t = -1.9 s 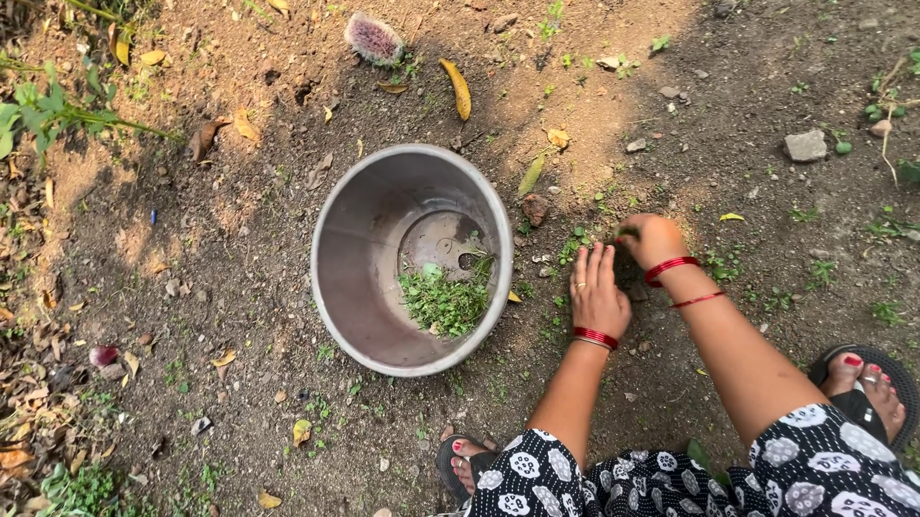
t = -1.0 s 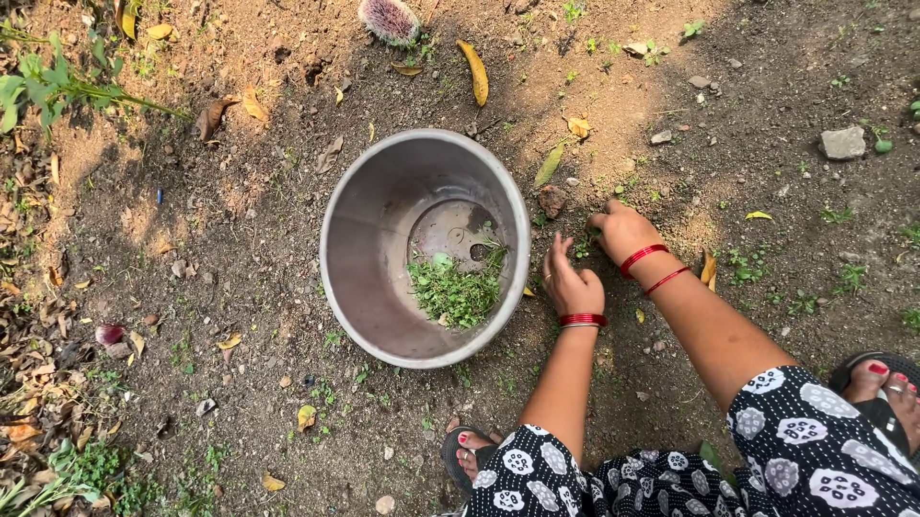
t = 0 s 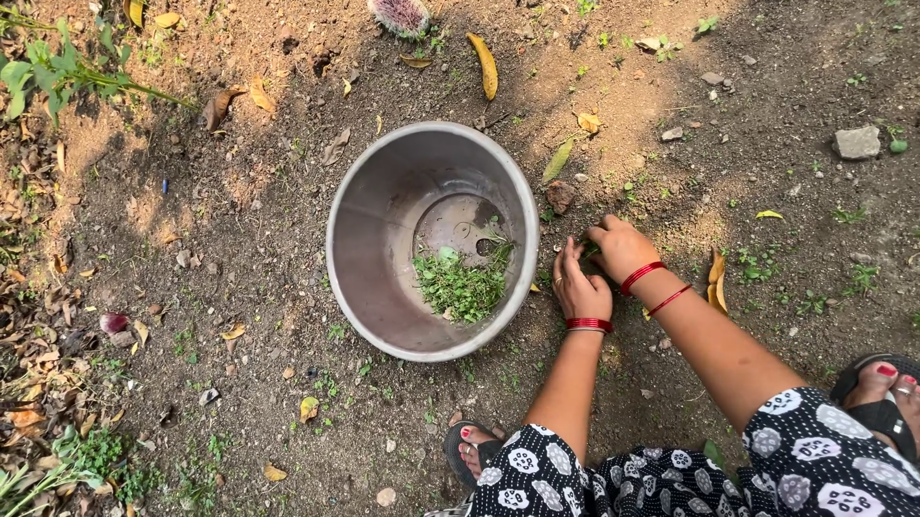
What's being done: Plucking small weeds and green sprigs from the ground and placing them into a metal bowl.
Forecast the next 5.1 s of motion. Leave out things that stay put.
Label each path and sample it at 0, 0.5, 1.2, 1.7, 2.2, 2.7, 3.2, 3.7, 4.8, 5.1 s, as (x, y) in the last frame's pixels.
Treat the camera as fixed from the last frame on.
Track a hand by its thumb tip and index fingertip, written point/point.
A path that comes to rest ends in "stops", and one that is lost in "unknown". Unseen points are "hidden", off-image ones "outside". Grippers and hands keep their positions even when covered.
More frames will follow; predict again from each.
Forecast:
small bunch of green weeds: (588, 247) (602, 235) (539, 215) (499, 237) hidden hidden hidden hidden hidden hidden
left hand: (590, 276)/(567, 236) (586, 276)/(564, 234) (628, 289)/(617, 251) (625, 267)/(614, 244) (604, 276)/(589, 254) (582, 283)/(568, 247) (575, 288)/(567, 257) (584, 302)/(578, 264) (597, 317)/(595, 279) (595, 321)/(596, 281)
right hand: (597, 254)/(590, 235) (602, 240)/(597, 231) (524, 233)/(523, 220) (514, 244)/(492, 233) (530, 236)/(509, 225) (597, 246)/(593, 229) (596, 243)/(600, 238) (600, 279)/(591, 263) (621, 281)/(615, 272) (618, 287)/(616, 279)

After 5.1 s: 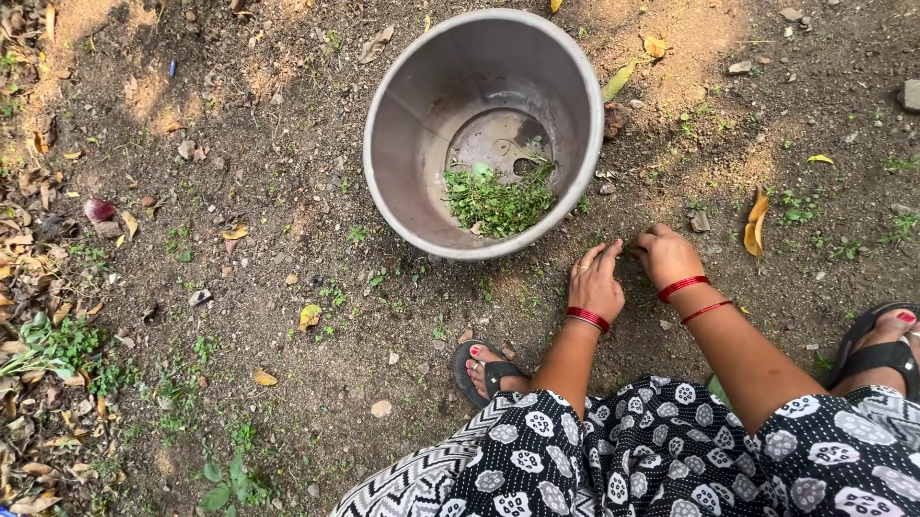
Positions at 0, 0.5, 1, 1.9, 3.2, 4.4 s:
left hand: (611, 281)/(619, 240) (610, 275)/(613, 237) (599, 276)/(603, 240) (600, 275)/(611, 239) (612, 293)/(620, 248) (522, 261)/(527, 249)
right hand: (637, 252)/(635, 244) (632, 250)/(629, 237) (635, 238)/(635, 234) (647, 251)/(646, 245) (631, 286)/(626, 269) (532, 199)/(526, 172)

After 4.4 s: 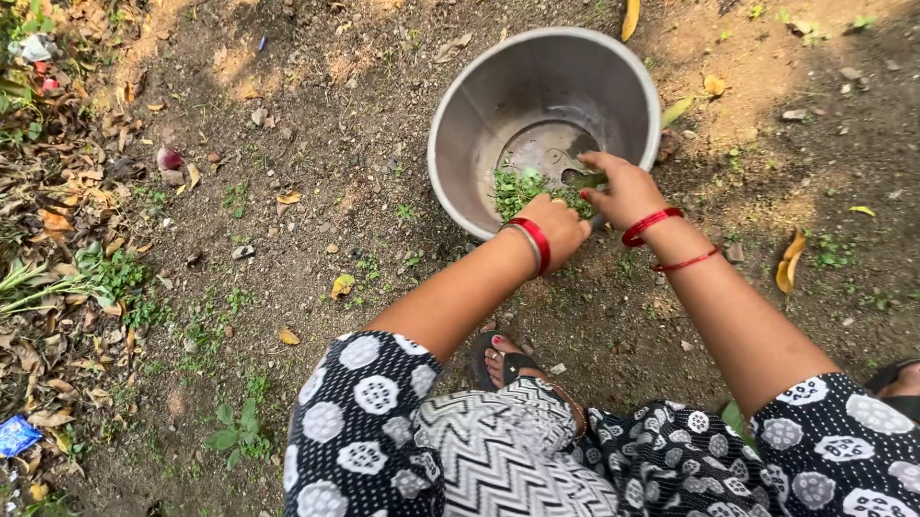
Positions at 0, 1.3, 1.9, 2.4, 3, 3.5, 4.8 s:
left hand: (568, 246)/(574, 236) (584, 300)/(604, 281) (576, 306)/(592, 284) (580, 300)/(593, 282) (581, 293)/(599, 264) (578, 292)/(594, 266) (583, 284)/(609, 252)
right hand: (588, 189)/(585, 163) (637, 268)/(636, 260) (627, 248)/(623, 239) (629, 246)/(631, 240) (616, 264)/(618, 257) (631, 258)/(632, 257) (580, 182)/(556, 171)

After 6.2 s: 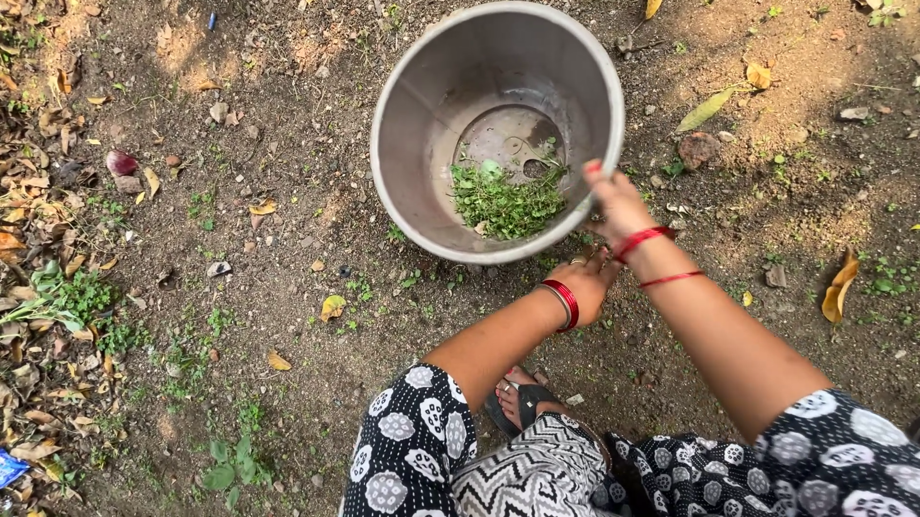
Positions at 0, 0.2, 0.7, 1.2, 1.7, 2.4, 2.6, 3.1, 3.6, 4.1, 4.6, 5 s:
grey metal bowl: (497, 132) (485, 147) stops
reddish-brown stone: (697, 149) (697, 149) (731, 144) (752, 157) stops
left hand: (594, 306)/(615, 261) (611, 291)/(639, 240) (617, 292)/(647, 240) (625, 282)/(652, 233) (633, 283)/(657, 232) (635, 283)/(654, 233) (632, 279)/(652, 230) (625, 277)/(638, 229) (603, 279)/(605, 227) (609, 272)/(611, 222) (622, 269)/(622, 214) (616, 270)/(620, 214)
right hand: (594, 166)/(588, 171) (659, 166)/(655, 158) (711, 170)/(705, 165) (658, 186)/(653, 179) (674, 176)/(671, 161) (673, 178)/(675, 177) (675, 178)/(679, 175) (661, 189)/(654, 184) (639, 230)/(637, 217) (631, 226)/(634, 222) (655, 224)/(651, 214) (647, 225)/(629, 214)

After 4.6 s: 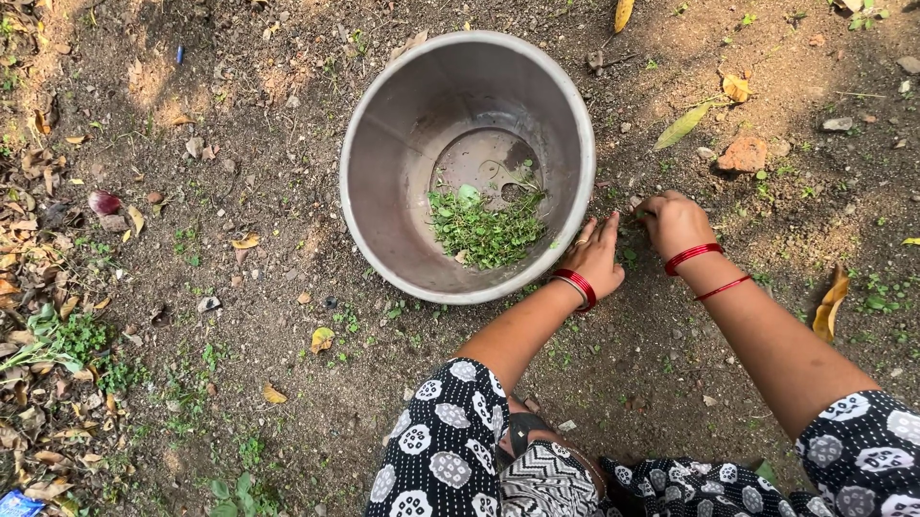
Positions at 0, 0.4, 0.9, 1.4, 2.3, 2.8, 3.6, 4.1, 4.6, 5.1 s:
left hand: (616, 268)/(613, 212) (610, 268)/(610, 212) (610, 265)/(609, 208) (590, 250)/(584, 201) (602, 258)/(599, 207) (600, 259)/(599, 208) (617, 306)/(639, 292) (605, 294)/(621, 285) (602, 301)/(634, 279) (603, 298)/(630, 269)
right hand: (647, 220)/(642, 210) (638, 222)/(619, 212) (630, 226)/(632, 218) (622, 226)/(611, 217) (623, 221)/(623, 212) (633, 229)/(631, 222) (533, 233)/(520, 218) (539, 231)/(519, 225) (537, 241)/(522, 215) (647, 219)/(633, 211)

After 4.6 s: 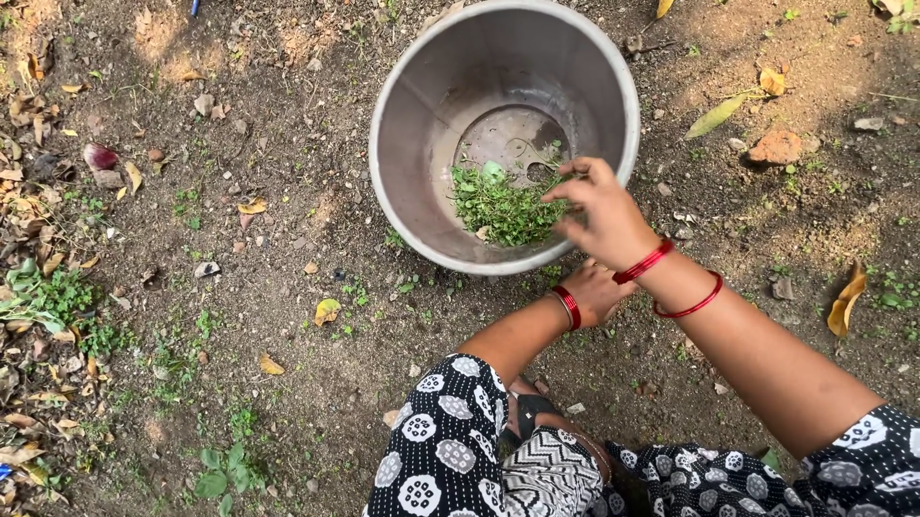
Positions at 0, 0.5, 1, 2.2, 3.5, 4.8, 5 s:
left hand: (615, 293)/(649, 273) (616, 290)/(645, 263) (620, 293)/(647, 273) (601, 284)/(624, 250) (598, 295)/(620, 279) (598, 309)/(610, 256) (598, 306)/(609, 253)
right hand: (561, 226)/(549, 198) (671, 213)/(658, 204) (660, 261)/(658, 252) (667, 255)/(676, 227) (670, 250)/(669, 238) (642, 237)/(644, 233) (642, 241)/(642, 222)

